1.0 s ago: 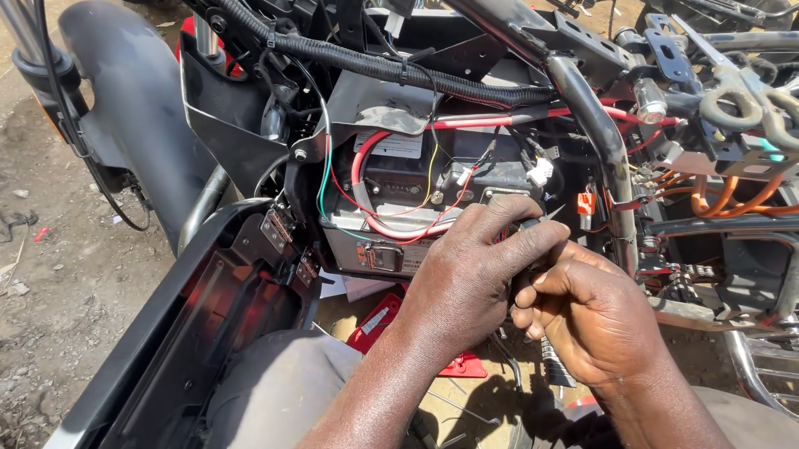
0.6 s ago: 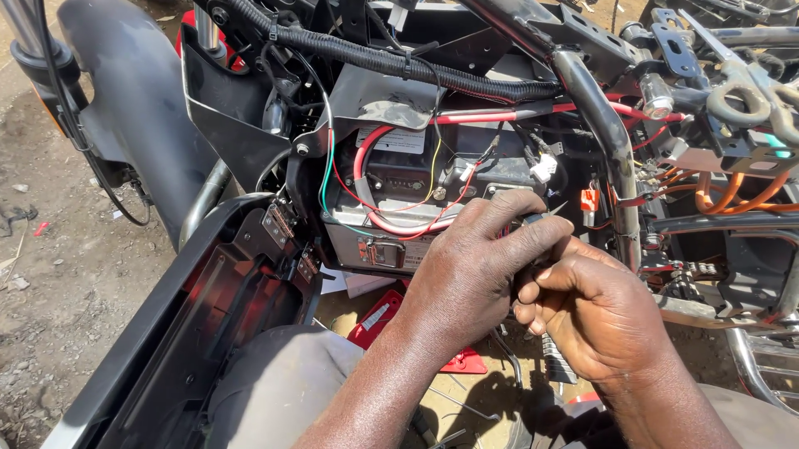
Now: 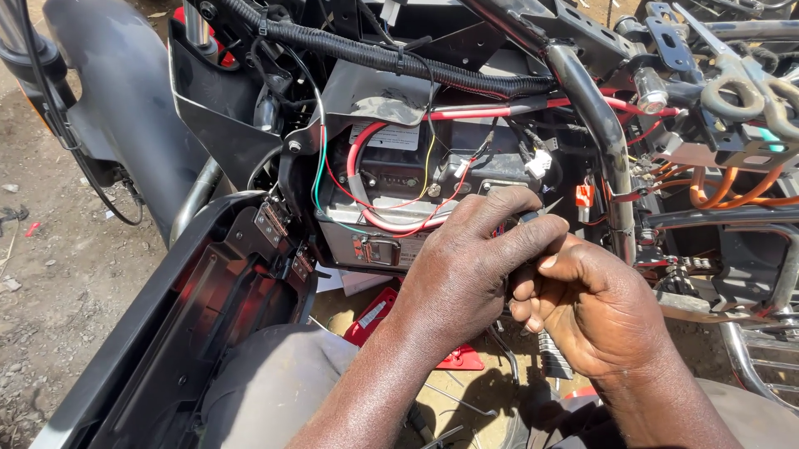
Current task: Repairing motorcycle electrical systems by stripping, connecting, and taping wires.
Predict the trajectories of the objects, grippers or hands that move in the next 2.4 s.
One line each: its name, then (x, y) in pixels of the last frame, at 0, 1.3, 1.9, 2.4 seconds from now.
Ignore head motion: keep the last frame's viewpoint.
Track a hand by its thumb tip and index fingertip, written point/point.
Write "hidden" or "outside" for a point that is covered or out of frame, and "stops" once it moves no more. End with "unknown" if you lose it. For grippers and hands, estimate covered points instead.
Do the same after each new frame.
left hand: (524, 271)/(562, 229) (515, 270)/(561, 231) (527, 290)/(562, 231) (527, 281)/(562, 232)
right hand: (549, 268)/(538, 268) (545, 271)/(533, 272) (541, 283)/(531, 267) (532, 286)/(528, 275)

